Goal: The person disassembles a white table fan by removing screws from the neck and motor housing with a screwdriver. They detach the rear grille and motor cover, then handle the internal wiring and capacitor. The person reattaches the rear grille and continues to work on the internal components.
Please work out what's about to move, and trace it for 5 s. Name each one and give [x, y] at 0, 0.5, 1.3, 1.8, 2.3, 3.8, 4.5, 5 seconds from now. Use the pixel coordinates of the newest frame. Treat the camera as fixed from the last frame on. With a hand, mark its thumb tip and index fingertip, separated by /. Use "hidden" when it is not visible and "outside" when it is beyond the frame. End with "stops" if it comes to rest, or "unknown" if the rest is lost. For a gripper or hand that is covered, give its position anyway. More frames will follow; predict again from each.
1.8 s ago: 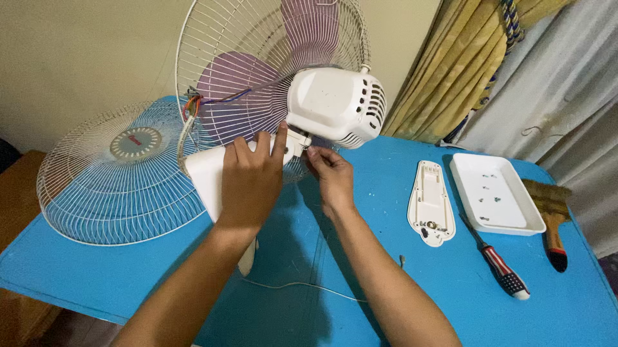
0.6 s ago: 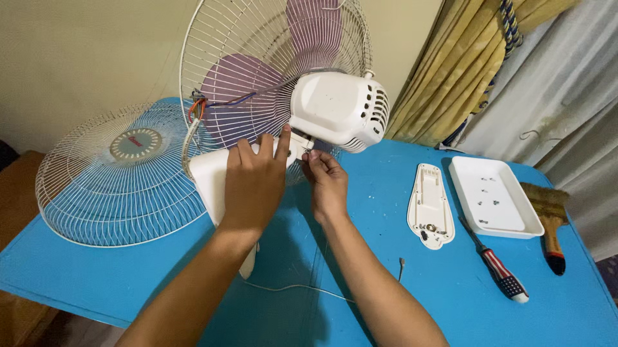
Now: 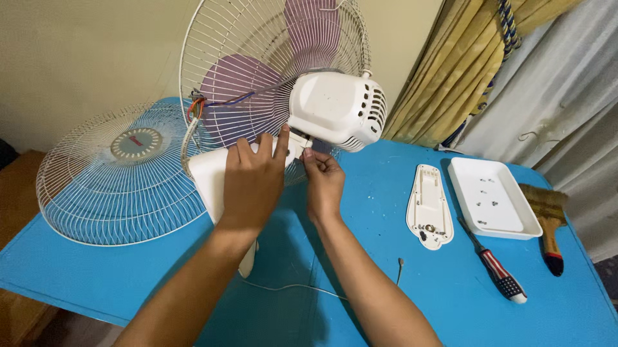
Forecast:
screwdriver with stars-and-stripes handle: [492, 264] [492, 264] [492, 264] [509, 261] [358, 221] [324, 212] [344, 197] [310, 241]
left hand: [279, 151]/[284, 124] [282, 150]/[285, 122] [270, 153]/[284, 121] [269, 162]/[287, 121] [274, 151]/[281, 123] [268, 152]/[277, 122] [270, 158]/[281, 134] [269, 158]/[280, 134]
right hand: [309, 152]/[305, 153] [313, 154]/[307, 155] [482, 244]/[485, 233] [492, 267]/[507, 273] [373, 229]/[367, 213] [346, 221]/[338, 205] [363, 206]/[356, 192] [306, 253]/[310, 240]

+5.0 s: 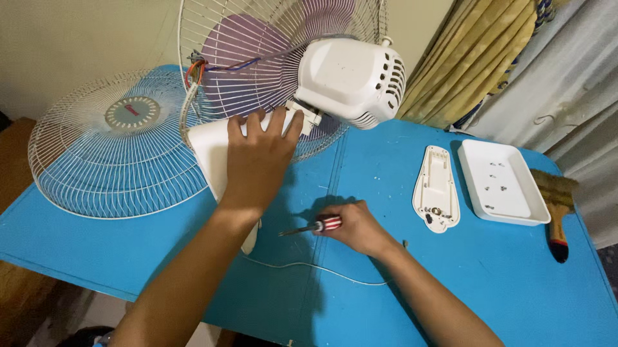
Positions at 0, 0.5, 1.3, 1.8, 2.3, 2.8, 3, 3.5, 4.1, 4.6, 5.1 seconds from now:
white table fan with purple blades: [292, 89] [294, 89] [289, 87] [304, 93] [301, 86] [297, 83] stops
screwdriver with stars-and-stripes handle: [326, 224] [337, 193] [330, 128] [318, 145] [333, 149] [350, 153] [352, 148] [350, 144] stops
left hand: [283, 134]/[296, 108] [285, 139]/[295, 110] [296, 136]/[291, 130] [284, 135]/[292, 125] [285, 122]/[289, 121] [288, 113]/[284, 114] [284, 113]/[281, 109] [284, 115]/[282, 108] [279, 116]/[279, 111] [271, 119]/[281, 105] [277, 117]/[280, 95]
right hand: [316, 233]/[320, 220] [318, 200]/[322, 200] [306, 129]/[300, 135] [299, 149]/[304, 151] [325, 161]/[329, 169] [349, 168]/[348, 157] [354, 165]/[354, 154] [352, 160]/[354, 150] stops

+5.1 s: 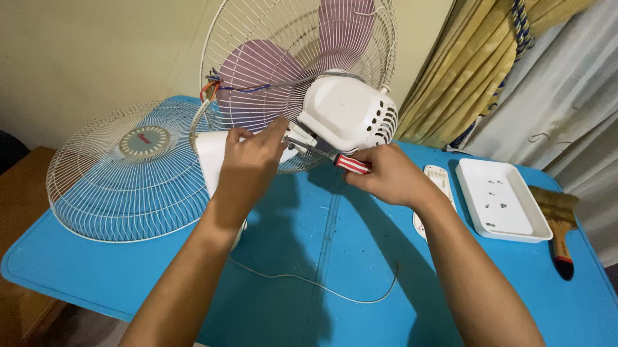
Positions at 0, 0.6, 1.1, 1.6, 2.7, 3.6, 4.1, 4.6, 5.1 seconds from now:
screwdriver with stars-and-stripes handle: [350, 164] [351, 161] [359, 163] [383, 193] [371, 180] [362, 183] [355, 180] stops
left hand: [283, 142]/[285, 122] [270, 167]/[273, 118] [267, 163]/[261, 140] [277, 174]/[266, 148] [281, 176]/[270, 145] [282, 170]/[270, 142] [281, 171]/[269, 142] [282, 173]/[270, 144] [275, 151]/[273, 134]
right hand: [350, 179]/[354, 173] [352, 177]/[358, 173] [355, 178]/[356, 175] [386, 205]/[382, 192] [371, 190]/[370, 177] [365, 197]/[372, 182] [367, 202]/[386, 185] [370, 196]/[388, 189] [384, 183]/[380, 177]

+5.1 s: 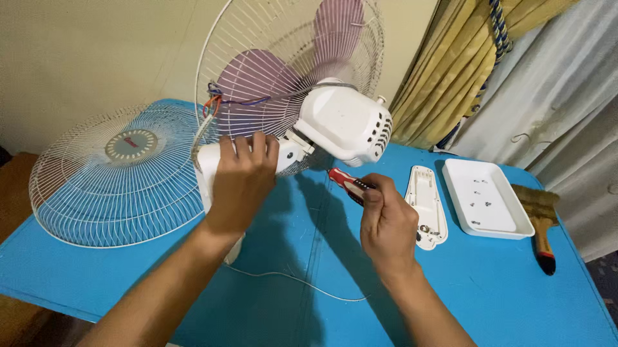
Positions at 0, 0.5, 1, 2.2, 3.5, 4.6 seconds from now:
white table fan with purple blades: [293, 118] [308, 128] [283, 120] [295, 153] stops
screwdriver with stars-and-stripes handle: [344, 180] [340, 183] [343, 186] [333, 174] [329, 172] [324, 171]
left hand: [263, 155]/[260, 139] [262, 151]/[261, 147] [266, 179]/[258, 154] [270, 194]/[257, 161] stops
right hand: [370, 184]/[366, 179] [347, 192]/[365, 183] [346, 212]/[358, 184] [352, 173]/[373, 177] [351, 168]/[373, 172] [338, 168]/[354, 164]

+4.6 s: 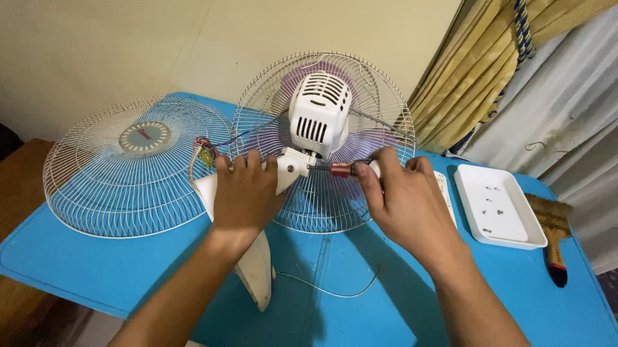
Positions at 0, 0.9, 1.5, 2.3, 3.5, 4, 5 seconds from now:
white table fan with purple blades: [307, 151] [305, 160] [310, 180] [316, 183] stops
screwdriver with stars-and-stripes handle: [343, 170] [341, 172] [358, 178] [346, 141] [326, 138] [319, 138] [320, 141]
left hand: [282, 192]/[270, 159] [286, 199]/[274, 167] [294, 211]/[290, 184] [334, 176]/[338, 162] [328, 165]/[329, 161] [327, 167]/[327, 165] [327, 147]/[323, 138]
right hand: [359, 167]/[374, 164] [356, 177]/[360, 164] [379, 168]/[386, 164] [356, 108]/[358, 94] [319, 105]/[324, 92] [314, 107]/[310, 96] [302, 114]/[311, 88]

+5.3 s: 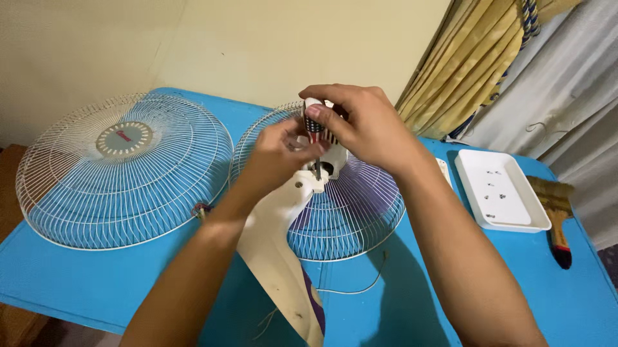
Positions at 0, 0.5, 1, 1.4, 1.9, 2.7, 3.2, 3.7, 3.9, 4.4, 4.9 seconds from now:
screwdriver with stars-and-stripes handle: [315, 137] [316, 133] [316, 134] [316, 134] [367, 128] [504, 235] [501, 245] [489, 249] stops
left hand: [325, 146]/[321, 138] [326, 135]/[322, 127] [322, 136]/[321, 134] [322, 138]/[320, 136] [337, 173]/[338, 143] [430, 253]/[444, 235] [412, 213]/[425, 202] [265, 189]/[257, 175] [236, 203]/[238, 198] [212, 205]/[217, 194] [234, 195]/[253, 189]
right hand: [310, 110]/[303, 94] [309, 105]/[310, 85] [303, 107]/[310, 85] [302, 107]/[311, 83] [396, 115]/[406, 97] [509, 260]/[525, 269] [502, 273]/[512, 265] [366, 207]/[398, 165] [309, 159]/[357, 113] [313, 128]/[348, 94] [352, 127]/[385, 94]

